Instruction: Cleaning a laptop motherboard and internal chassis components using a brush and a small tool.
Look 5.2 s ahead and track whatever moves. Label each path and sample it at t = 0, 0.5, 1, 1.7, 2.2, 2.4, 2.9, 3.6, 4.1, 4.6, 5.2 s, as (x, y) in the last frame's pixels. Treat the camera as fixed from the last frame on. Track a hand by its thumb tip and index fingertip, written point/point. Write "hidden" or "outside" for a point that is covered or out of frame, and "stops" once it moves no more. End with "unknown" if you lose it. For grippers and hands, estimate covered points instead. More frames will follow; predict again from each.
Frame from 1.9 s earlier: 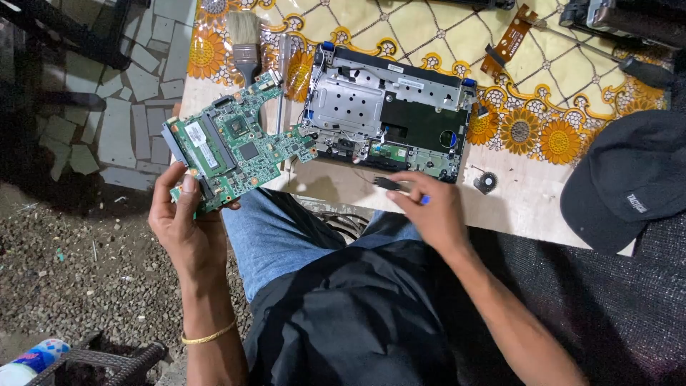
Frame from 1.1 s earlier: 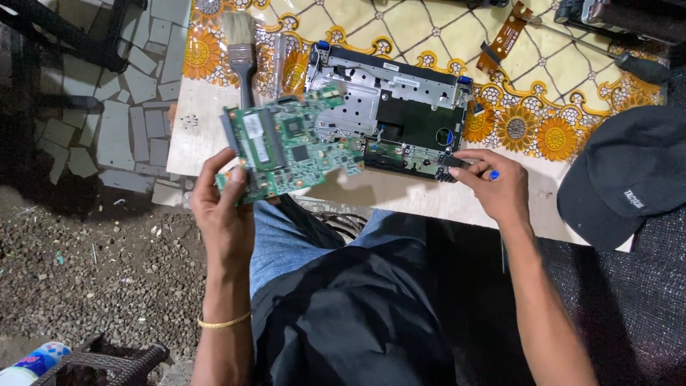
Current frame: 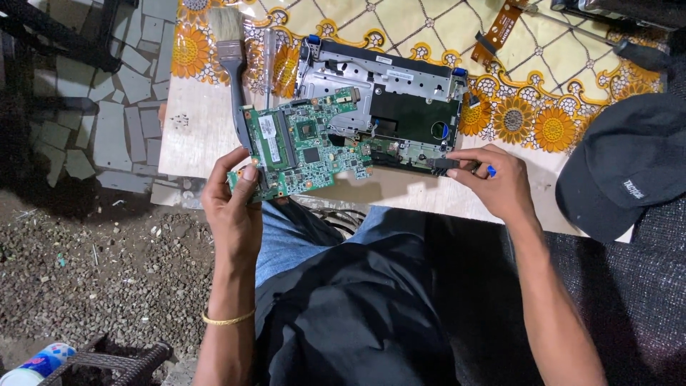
green laptop motherboard: (300, 148) (299, 148) (295, 146) (299, 149) (305, 151) (312, 153) (369, 132) (374, 142) (365, 139) (364, 139) (319, 135)
small black speaker with wire: (445, 164) (440, 161) (447, 161) (445, 164) (441, 166) (444, 166) (414, 181) (412, 179) (411, 173) (405, 166) (436, 158)
blue-capped precision screwdriver: (493, 177) (486, 176) (494, 193) (500, 209) (493, 213) (490, 212) (462, 208) (453, 207) (454, 205) (448, 202) (467, 202)
left hand: (254, 165)/(249, 144) (254, 165)/(249, 144) (251, 165)/(246, 144) (255, 169)/(248, 147) (259, 170)/(254, 148) (266, 173)/(263, 150) (322, 150)/(320, 126) (330, 156)/(329, 135) (321, 155)/(317, 132) (326, 156)/(319, 132) (284, 169)/(273, 144)
right hand: (452, 175)/(451, 156) (447, 172)/(448, 154) (450, 174)/(453, 153) (452, 171)/(455, 154) (448, 172)/(450, 157) (454, 167)/(453, 155) (429, 183)/(439, 158) (428, 182)/(436, 148) (428, 174)/(443, 158) (420, 165)/(434, 162) (453, 157)/(464, 153)

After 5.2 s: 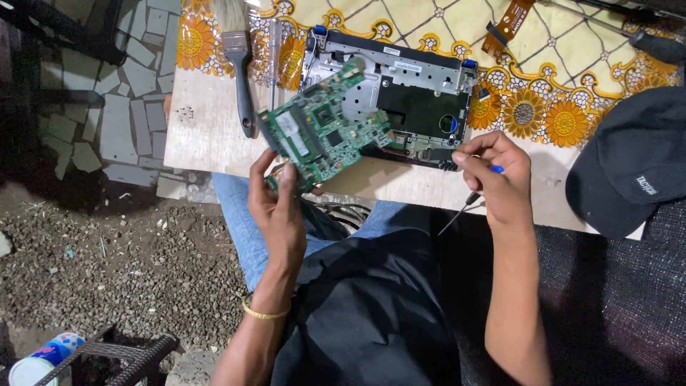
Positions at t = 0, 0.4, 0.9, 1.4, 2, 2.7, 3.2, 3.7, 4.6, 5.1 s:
green laptop motherboard: (322, 132) (327, 167) (353, 156) (354, 165) (268, 112) (222, 127) (218, 143) (356, 210) (435, 168) (426, 155)
small black speaker with wire: (441, 155) (448, 144) (401, 175) (436, 148) (414, 198) (432, 179) (432, 179) (432, 179) hidden hidden
blue-capped precision screwdriver: (472, 199) (469, 196) (443, 205) (460, 198) (465, 224) (578, 164) (544, 102) stops
gray-handled paintbrush: (238, 59) (238, 59) (238, 59) (238, 59) (238, 59) (238, 59) (238, 59) (238, 59) (245, 65) (223, 76)
small wireless card with white label: hidden hidden hidden hidden hidden hidden hidden hidden (380, 143) (365, 135)
left hand: (286, 165)/(275, 140) (282, 185)/(281, 164) (314, 176)/(312, 156) (313, 175)/(312, 156) (232, 157)/(223, 140) (202, 172)/(187, 155) (201, 189)/(188, 172) (307, 218)/(308, 189) (269, 122)/(242, 118) (203, 117)/(187, 121)
right hand: (458, 155)/(469, 150) (464, 145)/(476, 142) (415, 173)/(429, 166) (453, 151)/(463, 144) (424, 199)/(429, 189) (587, 85)/(586, 82) (563, 39)/(568, 16) (421, 231)/(395, 203) (460, 174)/(452, 195) (452, 153)/(454, 196)

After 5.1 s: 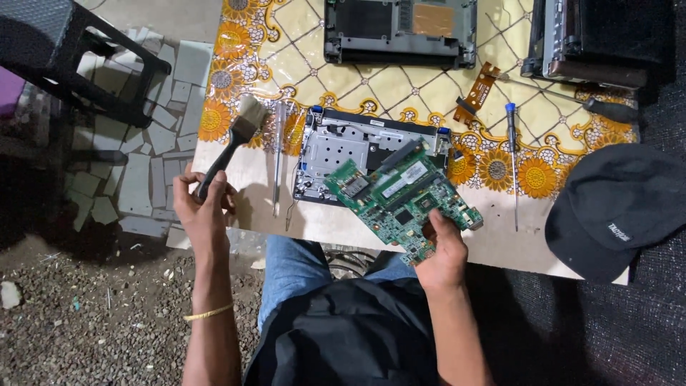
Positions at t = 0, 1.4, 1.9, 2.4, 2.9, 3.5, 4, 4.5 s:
green laptop motherboard: (407, 202) (430, 230) (429, 233) (422, 235) (398, 220) (387, 197) (402, 203) (399, 210)
gray-handled paintbrush: (236, 137) (259, 146) stops
small wireless card with white label: (355, 186) (353, 204) (329, 201) (264, 152) (227, 148) (232, 147) (233, 165) (234, 182)
left hand: (217, 172)/(203, 176) (336, 204)/(331, 202) (319, 204)/(320, 199) (256, 160)/(257, 158) (219, 151)/(217, 149) (225, 149)/(222, 140) (212, 156)/(221, 143) (210, 148)/(218, 147)
right hand: (429, 199)/(434, 237) (452, 249)/(453, 231) (456, 248)/(448, 233) (449, 248)/(445, 234) (483, 224)/(446, 240) (477, 201)/(432, 212) (487, 205)/(443, 218) (481, 207)/(440, 220)

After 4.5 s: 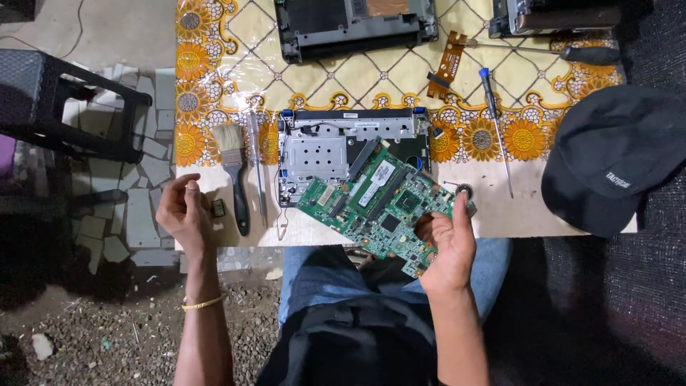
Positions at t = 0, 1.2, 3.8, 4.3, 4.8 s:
green laptop motherboard: (386, 206) (398, 232) (420, 239) (406, 242) (406, 244)
left hand: (190, 180)/(198, 177) (386, 229)/(371, 206) unknown
right hand: (466, 189)/(429, 208) (408, 266)/(409, 247) (435, 276)/(449, 273) (427, 284)/(440, 265) (426, 290)/(445, 266)

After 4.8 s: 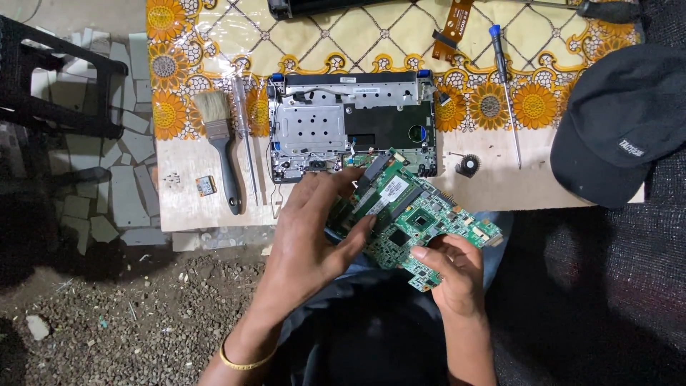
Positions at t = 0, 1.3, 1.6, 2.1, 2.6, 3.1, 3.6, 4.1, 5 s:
green laptop motherboard: (405, 218) (404, 226) (408, 233) (416, 240) (433, 251) (425, 251) (416, 242) (399, 245) (386, 203)
left hand: (371, 222)/(363, 175) (353, 237)/(363, 193) (372, 262)/(368, 213) (389, 295)/(389, 233) (369, 252)/(371, 227) (372, 221)/(367, 212) (363, 211)/(357, 210) (351, 211)/(349, 179) (282, 192)/(339, 220)
right hand: (426, 264)/(446, 239) (457, 217)/(452, 217) (453, 215)/(444, 210) (456, 216)/(449, 225) (504, 253)/(513, 241) (485, 255)/(489, 244) (467, 252)/(469, 248) (479, 235)/(491, 178) (475, 211)/(475, 224)

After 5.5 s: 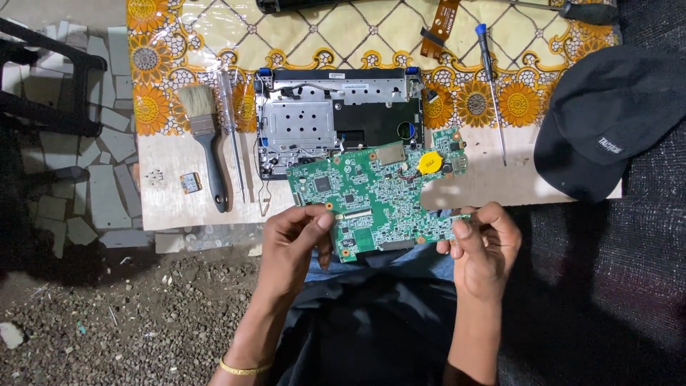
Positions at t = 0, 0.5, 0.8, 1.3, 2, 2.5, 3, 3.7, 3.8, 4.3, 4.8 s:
green laptop motherboard: (378, 198) (378, 208) (383, 215) (367, 195) (366, 222) (355, 220) (351, 219) (351, 219) (350, 222) (365, 210) (382, 201)
left hand: (330, 219)/(336, 211) (336, 232)/(332, 217) (336, 227)/(339, 216) (387, 248)/(387, 226) (401, 254)/(405, 247) (391, 256)/(397, 250) (386, 255)/(389, 248) (390, 254)/(390, 247) (391, 254)/(390, 248) (393, 243)/(397, 231) (305, 207)/(303, 192)
right hand: (458, 218)/(464, 232) (454, 219)/(448, 194) (458, 210)/(457, 188) (431, 231)/(431, 202) (414, 265)/(418, 237) (407, 272)/(406, 248) (408, 271)/(402, 246) (407, 267)/(405, 241) (407, 267)/(406, 241) (428, 239)/(426, 216) (458, 217)/(454, 201)

